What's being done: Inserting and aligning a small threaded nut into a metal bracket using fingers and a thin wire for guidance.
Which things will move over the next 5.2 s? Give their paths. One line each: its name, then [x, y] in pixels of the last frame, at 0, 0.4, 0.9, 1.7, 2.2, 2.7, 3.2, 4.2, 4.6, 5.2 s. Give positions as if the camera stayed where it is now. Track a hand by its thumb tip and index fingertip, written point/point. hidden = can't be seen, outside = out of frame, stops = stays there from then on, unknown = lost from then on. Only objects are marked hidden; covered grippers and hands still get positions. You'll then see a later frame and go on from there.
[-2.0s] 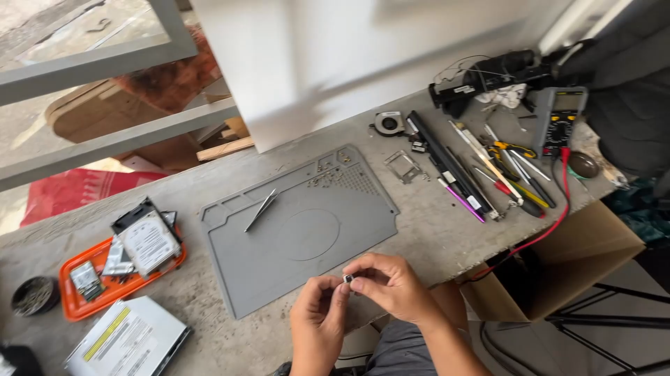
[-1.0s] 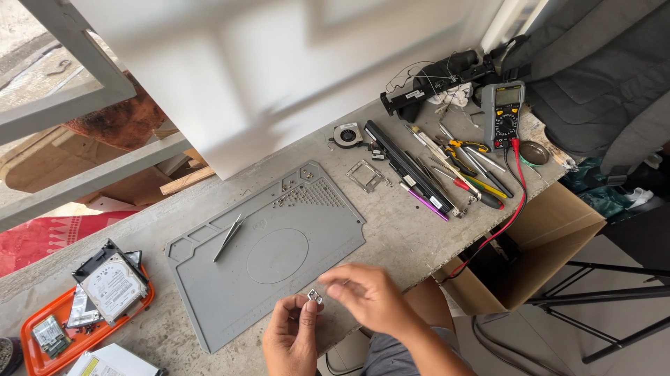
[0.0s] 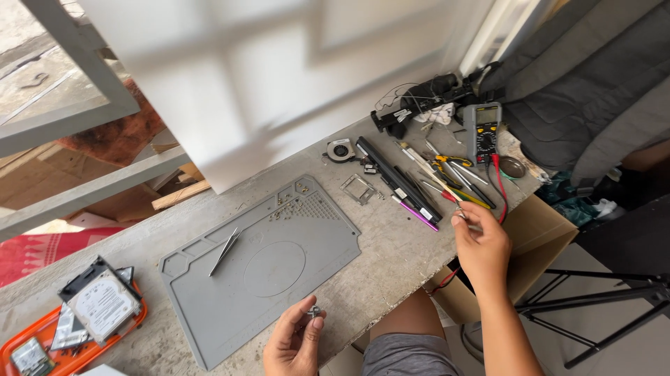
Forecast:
long metal hinge rail: [448, 193] [363, 200] [360, 219] [383, 233] [395, 242] [402, 254] [396, 253] [400, 255] [396, 255] [391, 248]
left hand: [320, 319]/[314, 300] [314, 317]/[305, 298] [317, 319]/[308, 296] [318, 318]/[311, 295] [317, 318]/[312, 296] [311, 314]/[313, 300] [310, 313]/[310, 304] [301, 314]/[314, 299] [302, 312]/[316, 299] [308, 312]/[317, 307]
right hand: [458, 221]/[461, 206] [362, 282]/[353, 263] [341, 301]/[336, 287] [337, 304]/[337, 287] [341, 300]/[337, 284] [339, 300]/[335, 286] [331, 307]/[323, 298] [338, 299]/[332, 278] [339, 305]/[332, 277] [333, 308]/[327, 287]

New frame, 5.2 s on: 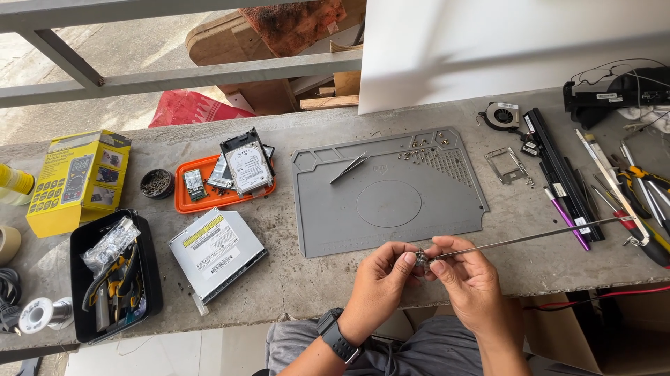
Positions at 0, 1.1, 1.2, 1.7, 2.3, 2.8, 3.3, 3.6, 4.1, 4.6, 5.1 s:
small metal hinge bracket: [420, 258] [420, 255] [421, 256] [420, 256] [419, 256] [418, 252] [432, 255] [439, 257] stops
long metal hinge rail: [530, 237] [532, 243] [533, 248] [548, 281] [562, 278] [559, 227] [566, 249] [558, 249] [518, 239] [483, 230] [451, 221]
left hand: [413, 254]/[421, 255] [413, 258]/[422, 250] [411, 257]/[422, 250] [416, 263]/[417, 254] [411, 259]/[416, 251] [410, 255]/[417, 250] [435, 263]/[438, 254] [444, 262]/[441, 239] [441, 268]/[447, 263] [389, 273]/[394, 266] [435, 269]/[438, 252]
right hand: [435, 264]/[435, 243] [445, 267]/[443, 261] [443, 267]/[442, 263] [438, 273]/[437, 268] [456, 272]/[452, 267] [477, 260]/[469, 251] [482, 259]/[483, 253] [492, 268]/[493, 249] [447, 277]/[453, 262] [456, 268]/[453, 257] [504, 262]/[496, 249]

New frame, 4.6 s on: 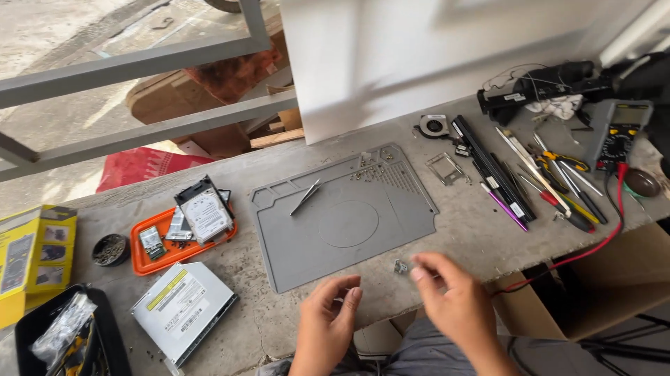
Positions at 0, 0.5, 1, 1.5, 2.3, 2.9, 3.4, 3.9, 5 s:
small metal hinge bracket: [401, 267] [399, 268] [396, 269] [399, 268] [382, 284] [378, 288] [380, 288] [379, 292] [358, 304]
long metal hinge rail: [435, 231] [406, 229] [404, 244] stops
long metal hinge rail: [536, 173] [536, 173] [540, 172] [526, 214] [492, 320] [456, 333] [457, 336] [495, 325] [496, 308]
left hand: [357, 291]/[361, 283] [400, 277]/[400, 260] [397, 274]/[398, 266] [406, 280]/[394, 259] [391, 299]/[381, 276] [385, 300]/[374, 280] [384, 297]/[376, 282] [384, 301]/[375, 290] [379, 299]/[388, 288]
right hand: [418, 273]/[414, 263] [459, 258]/[450, 247] [573, 197]/[570, 193] [530, 232]/[532, 230] [405, 302]/[407, 296] [396, 308]/[399, 303] [395, 308]/[396, 304] [403, 314]/[403, 307] [406, 312]/[404, 308]

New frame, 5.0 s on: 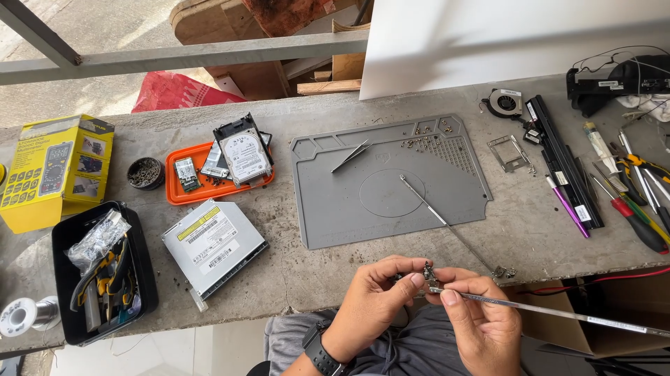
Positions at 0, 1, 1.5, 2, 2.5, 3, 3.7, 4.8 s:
small metal hinge bracket: [399, 278] [399, 275] [410, 280] [415, 282] [408, 275] [409, 265] [424, 280] [423, 279]
long metal hinge rail: [555, 312] [556, 306] [556, 333] [550, 337] [555, 333] [565, 331] stops
left hand: [423, 277]/[432, 268] [411, 284]/[422, 259] [416, 293]/[424, 274] [417, 288]/[423, 277] [417, 289]/[416, 257] [402, 262]/[405, 257] [415, 284]/[416, 269] [423, 293]/[414, 279]
right hand: [446, 295]/[445, 291] [453, 291]/[449, 289] [450, 304]/[447, 299] [454, 308]/[453, 304] [454, 302]/[451, 299] stops

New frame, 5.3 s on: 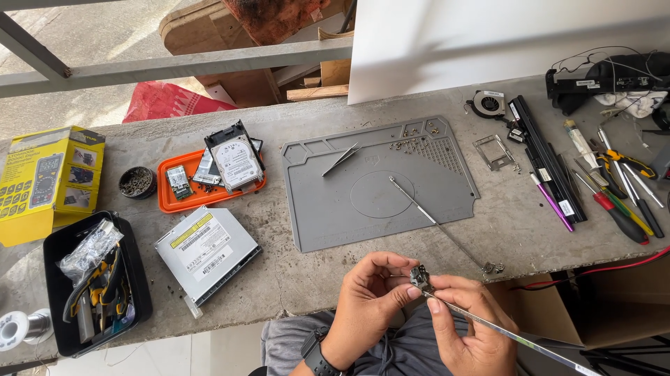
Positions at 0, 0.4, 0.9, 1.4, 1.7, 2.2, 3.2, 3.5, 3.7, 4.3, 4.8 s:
small metal hinge bracket: [417, 276] [414, 277] [412, 284] [410, 287] [409, 287] [406, 284] [409, 274] [412, 275] [412, 283] [410, 290] [415, 296]
long metal hinge rail: [508, 333] [478, 338] [473, 339] [482, 341] [464, 346] [456, 345] [421, 338] [423, 274] [425, 279] [427, 291] [430, 297]
left hand: [419, 291]/[407, 267] [418, 293]/[408, 267] [418, 298]/[418, 276] [414, 301]/[414, 281] [414, 302]/[413, 279] [409, 299]/[405, 281] [395, 272]/[399, 274] [393, 284]/[402, 278] [393, 291]/[400, 290] [399, 298]/[401, 293] [402, 305]/[404, 305]
right hand: [435, 298]/[435, 295] [429, 304]/[428, 297] [429, 313]/[426, 305] [427, 314]/[425, 306] [427, 313]/[423, 306] [424, 311]/[420, 306] [421, 300]/[421, 275] [427, 278]/[422, 271] [429, 282]/[425, 280] [426, 287]/[425, 286] [430, 293]/[430, 292]

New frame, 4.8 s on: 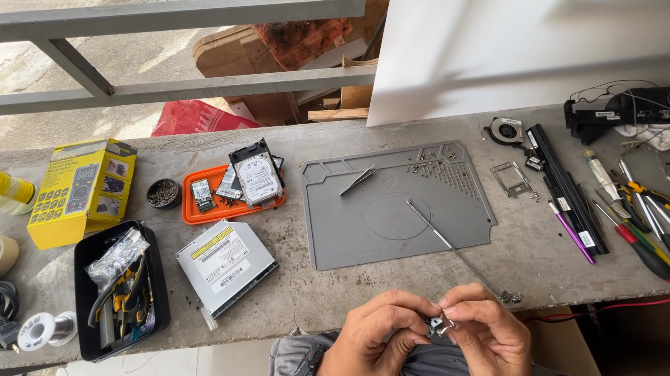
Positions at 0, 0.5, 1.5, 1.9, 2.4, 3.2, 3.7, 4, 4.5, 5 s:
small metal hinge bracket: [434, 325] [434, 320] [427, 315] [427, 315] [421, 312] [415, 303] [411, 301] [413, 302] [417, 304] [415, 308]
long metal hinge rail: [448, 326] [447, 322] [451, 347] [453, 356] [448, 365] [456, 360] [453, 359] [454, 358] [452, 361] [435, 365]
left hand: [422, 334]/[423, 334] [422, 330]/[424, 329] [421, 319]/[418, 319] [428, 324]/[425, 313] [421, 317]/[422, 306] [413, 314]/[416, 298] [405, 308]/[414, 297] [409, 308]/[417, 297] [412, 312]/[419, 300] [415, 315]/[422, 305]
right hand: [448, 321]/[448, 321] [444, 319]/[444, 318] [436, 322]/[430, 308] [437, 316]/[428, 302] [429, 310]/[414, 305] [428, 306]/[419, 317] [435, 306]/[424, 309] [435, 306]/[423, 310] [433, 307]/[424, 314] [427, 308]/[422, 315]

